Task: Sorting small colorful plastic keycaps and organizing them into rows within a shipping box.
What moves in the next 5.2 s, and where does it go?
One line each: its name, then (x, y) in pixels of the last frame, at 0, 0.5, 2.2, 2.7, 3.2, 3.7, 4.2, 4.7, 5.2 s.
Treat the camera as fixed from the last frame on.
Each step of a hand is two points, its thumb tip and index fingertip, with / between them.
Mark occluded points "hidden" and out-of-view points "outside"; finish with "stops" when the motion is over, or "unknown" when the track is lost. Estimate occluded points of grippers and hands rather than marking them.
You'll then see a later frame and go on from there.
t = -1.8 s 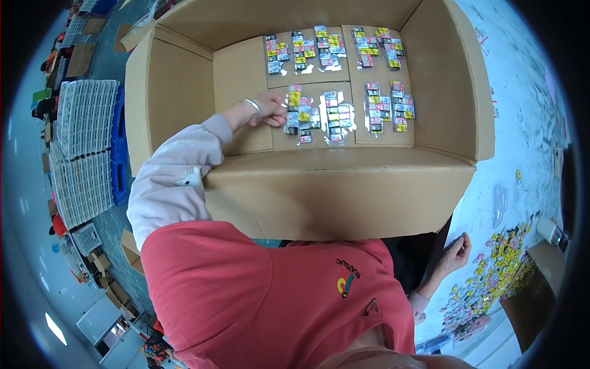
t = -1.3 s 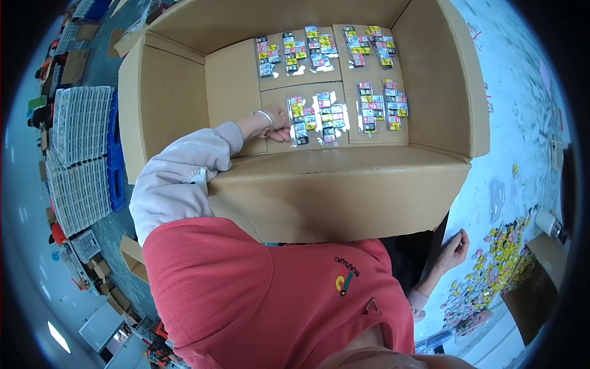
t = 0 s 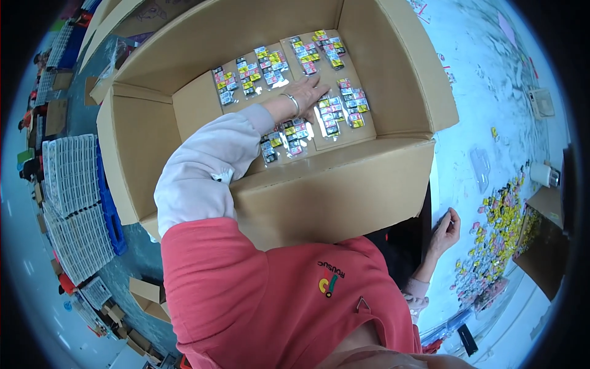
clear tray filled with colorful keycaps: (330, 113) (332, 115) (328, 116) (328, 116) (334, 115) (322, 103) hidden hidden hidden
left hand: (311, 119)/(328, 90) (320, 110)/(339, 89) (265, 153)/(267, 155) (259, 108)/(258, 112) (319, 123)/(332, 110) (327, 122)/(336, 115) (306, 94)/(307, 91) (465, 152)/(480, 150) (464, 201)/(477, 178)
right hand: (449, 212)/(449, 208) (448, 212)/(448, 208) (451, 211)/(451, 207) (450, 210)/(450, 205) (443, 207)/(443, 204) (442, 208)/(442, 205) (447, 217)/(454, 213) (464, 226)/(479, 228) (458, 248)/(475, 255)

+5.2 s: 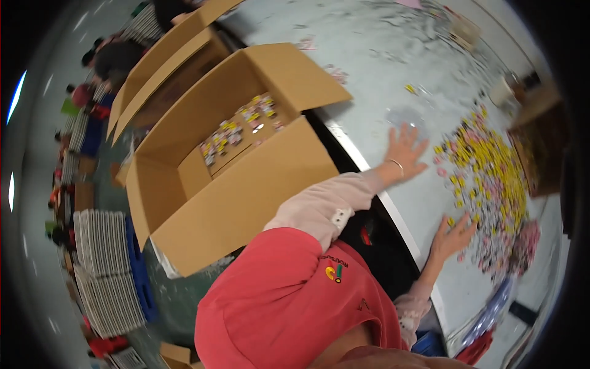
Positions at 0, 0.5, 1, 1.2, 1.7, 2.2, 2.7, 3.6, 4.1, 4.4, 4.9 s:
left hand: (425, 166)/(425, 139) (435, 167)/(436, 143) (435, 163)/(437, 150) (435, 162)/(438, 154) (436, 168)/(437, 158) (440, 185)/(441, 171) (443, 187)/(443, 171) (440, 189)/(446, 163) (433, 182)/(438, 159) (431, 185)/(436, 160) (423, 171)/(429, 151)
right hand: (448, 216)/(470, 211) (453, 215)/(472, 208) (447, 197)/(465, 189) (448, 198)/(466, 190) (449, 199)/(465, 191) (446, 197)/(462, 191) (447, 197)/(462, 192) (452, 198)/(471, 192) (452, 190)/(467, 186) (451, 193)/(463, 189) (447, 186)/(461, 178)

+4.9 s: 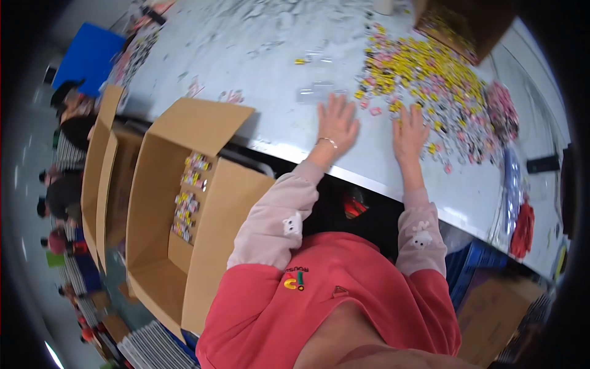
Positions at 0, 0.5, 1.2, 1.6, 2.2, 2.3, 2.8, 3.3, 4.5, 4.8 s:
left hand: (361, 125)/(355, 104) (353, 127)/(350, 108) (362, 150)/(363, 128) (365, 146)/(358, 121) (404, 168)/(409, 138) (406, 168)/(410, 140) (415, 163)/(411, 136) (420, 142)/(412, 115) (387, 171)/(390, 150) (380, 163)/(381, 142)
right hand: (393, 122)/(401, 106) (421, 141)/(434, 127) (402, 130)/(412, 117) (368, 100)/(378, 84) (440, 100)/(452, 90) (428, 95)/(443, 82) (425, 85)/(426, 69) (426, 91)/(424, 83) (403, 159)/(403, 145) (396, 132)/(394, 119)

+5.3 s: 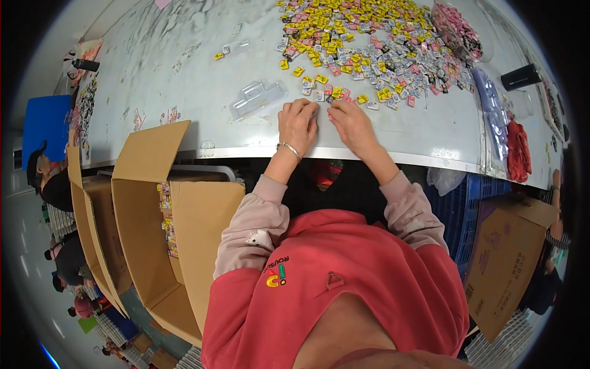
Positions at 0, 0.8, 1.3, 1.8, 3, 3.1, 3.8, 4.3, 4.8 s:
clear plastic blister tray: (257, 99) (257, 99) (252, 91) (226, 93) (216, 99) stops
black keycap: hidden (331, 106) (335, 102) (335, 102) (335, 102) (335, 102) (338, 99) (308, 124) (317, 121)
yellow keycap: hidden hidden hidden (380, 96) (367, 116) (369, 114) (360, 122) stops
left hand: (313, 121)/(316, 105) (320, 122)/(318, 109) (258, 99)/(259, 97) (235, 97)/(234, 96) (306, 119)/(300, 108) (318, 122)/(311, 109) (339, 103)/(337, 93) (310, 129)/(312, 116) (320, 125)/(324, 109)
right hand: (333, 121)/(331, 112) (342, 111)/(338, 106) (372, 93)/(370, 89) (389, 100)/(389, 95) (366, 119)/(372, 113) (365, 118)/(372, 113) (346, 92)/(345, 84) (342, 115)/(338, 107) (358, 127)/(356, 109)

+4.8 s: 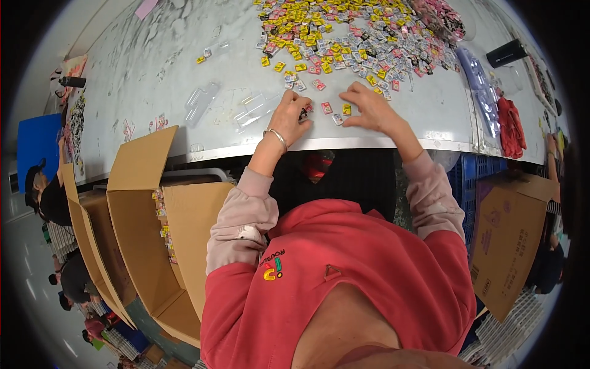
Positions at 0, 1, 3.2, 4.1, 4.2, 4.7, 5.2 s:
pink keycap: (308, 108) hidden (322, 110) stops
white keycap: (336, 119) (342, 99) hidden hidden hidden (337, 109) (337, 109)
handful of pink and black keycaps: hidden hidden (434, 21) (327, 50) (338, 63) hidden hidden
black keycap: hidden hidden hidden hidden hidden (336, 80) (345, 93)
left hand: (306, 118)/(309, 101) (317, 111)/(317, 96) (312, 113)/(309, 102) (318, 107)/(314, 102) (319, 108)/(315, 102) (298, 100)/(301, 94) (319, 119)/(317, 102)
right hand: (344, 116)/(341, 99) (341, 106)/(340, 93) (426, 23)/(430, 16) (322, 53)/(320, 43) (334, 41)/(331, 33) (347, 82)/(344, 77) (348, 96)/(341, 87)

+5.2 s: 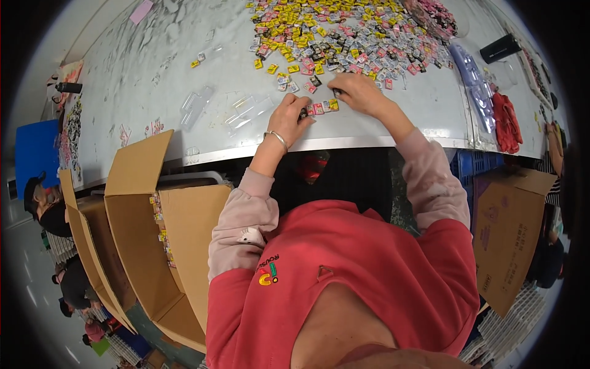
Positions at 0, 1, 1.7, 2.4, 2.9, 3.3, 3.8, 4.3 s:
clear plastic blister tray: (247, 113) (249, 106) (265, 109) (261, 111) stops
black keycap: (302, 113) (307, 114) (307, 114) (307, 114) (313, 114) (295, 115) (274, 117) (252, 119)
pink keycap: (311, 110) (311, 110) (311, 110) (311, 110) (311, 110) (295, 112) (277, 114) (260, 117)
pink keycap: (318, 109) (318, 109) (318, 109) (318, 109) (318, 109) (323, 112) (293, 114) (264, 116)
white keycap: (326, 107) (326, 107) (326, 107) (326, 107) (326, 107) (330, 111) (301, 114) (264, 116)
yellow keycap: (334, 105) (334, 105) (334, 105) (334, 105) (334, 105) (338, 110) (311, 111) (273, 112)
black keycap: (337, 93) (345, 108) (345, 108) (345, 108) (345, 108) (345, 111) (313, 109) (279, 109)
yellow keycap: hidden hidden hidden (325, 72) (359, 105) (353, 111) (321, 108) (288, 106)
left hand: (312, 120)/(310, 103) (255, 120)/(255, 110) (265, 127)/(269, 118) (315, 127)/(312, 103) (315, 122)/(315, 109) (319, 120)/(320, 108) (298, 120)/(297, 112) (256, 122)/(257, 110)
right hand: (341, 96)/(333, 87) (357, 92)/(354, 85) (358, 76)/(352, 69) (326, 73)/(318, 67) (362, 111)/(354, 97) (345, 123)/(335, 104) (315, 115)/(308, 104) (284, 115)/(277, 105)

